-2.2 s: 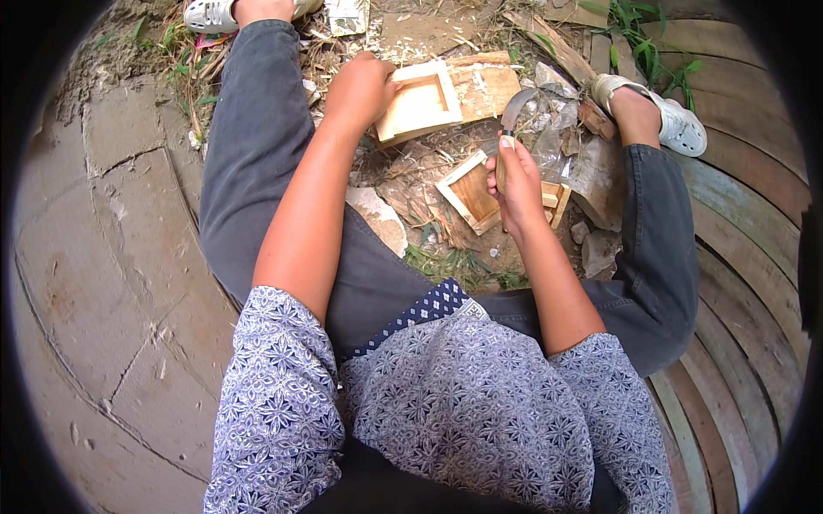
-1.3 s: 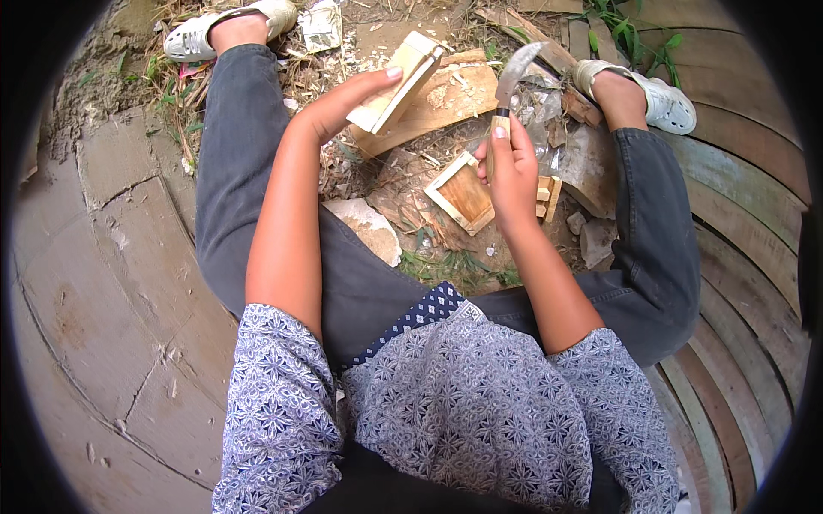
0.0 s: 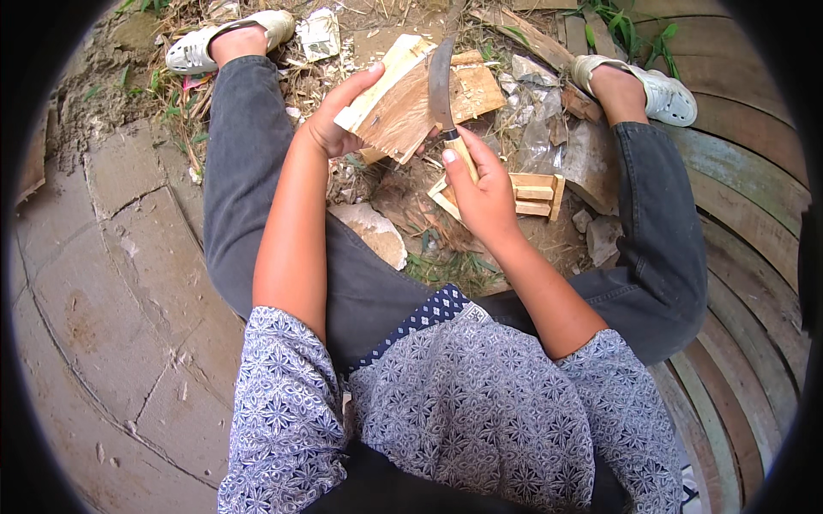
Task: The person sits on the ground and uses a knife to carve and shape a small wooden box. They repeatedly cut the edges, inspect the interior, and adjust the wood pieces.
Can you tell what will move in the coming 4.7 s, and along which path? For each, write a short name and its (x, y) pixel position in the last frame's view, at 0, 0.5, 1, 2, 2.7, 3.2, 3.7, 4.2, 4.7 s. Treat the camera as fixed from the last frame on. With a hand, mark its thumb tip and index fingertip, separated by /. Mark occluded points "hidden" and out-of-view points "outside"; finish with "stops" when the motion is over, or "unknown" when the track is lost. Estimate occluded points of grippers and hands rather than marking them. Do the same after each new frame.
small pale wooden box: (392, 99) (396, 99) (409, 118) (410, 119) (421, 113) (393, 78) (395, 82) (386, 78) (385, 75)
curved knife with wooden handle: (449, 128) (482, 113) (483, 121) (477, 127) (477, 127) (497, 111) (476, 118) (453, 130) (431, 144)
left hand: (377, 66)/(408, 83) (394, 127)/(376, 66) (383, 113)/(377, 93) (384, 116)/(369, 98) (411, 136)/(407, 80) (347, 58)/(397, 68) (348, 61)/(400, 70) (340, 60)/(399, 60) (342, 57)/(396, 59)
right hand: (449, 151)/(455, 123) (474, 133)/(477, 115) (479, 138)/(473, 132) (472, 143)/(467, 145) (473, 143)/(466, 142) (491, 129)/(485, 116) (468, 140)/(472, 117) (453, 154)/(450, 131) (432, 164)/(433, 147)

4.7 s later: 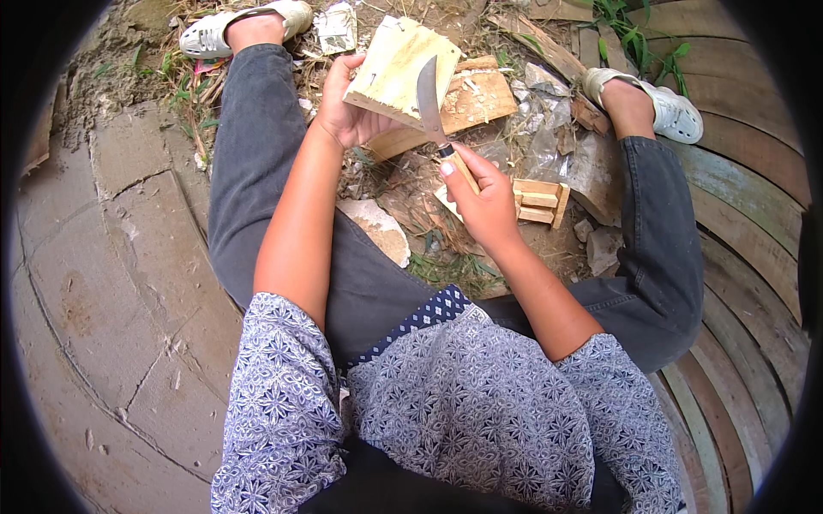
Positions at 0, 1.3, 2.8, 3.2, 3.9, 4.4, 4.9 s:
small pale wooden box: (401, 73) (410, 118) (399, 110) (399, 110) (390, 106) (553, 231) (605, 277)
curved knife with wooden handle: (442, 145) (512, 121) (559, 186) (552, 186) (593, 199) (558, 252) (593, 227)
shallow wooden box with darker base: (453, 200) hidden (496, 220) (512, 236) (577, 257) (585, 310) (629, 280)
left hand: (360, 52)/(413, 59) (371, 85)/(367, 82) (457, 175)/(460, 141) (451, 179)/(450, 157) (370, 117)/(343, 106) (528, 214)/(522, 187) (574, 241)/(570, 232)
right hand: (443, 166)/(444, 148) (522, 132)/(500, 130) (541, 199)/(548, 191) (530, 204)/(542, 190) (551, 199)/(568, 196) (515, 273)/(551, 259) (551, 251)/(579, 239)

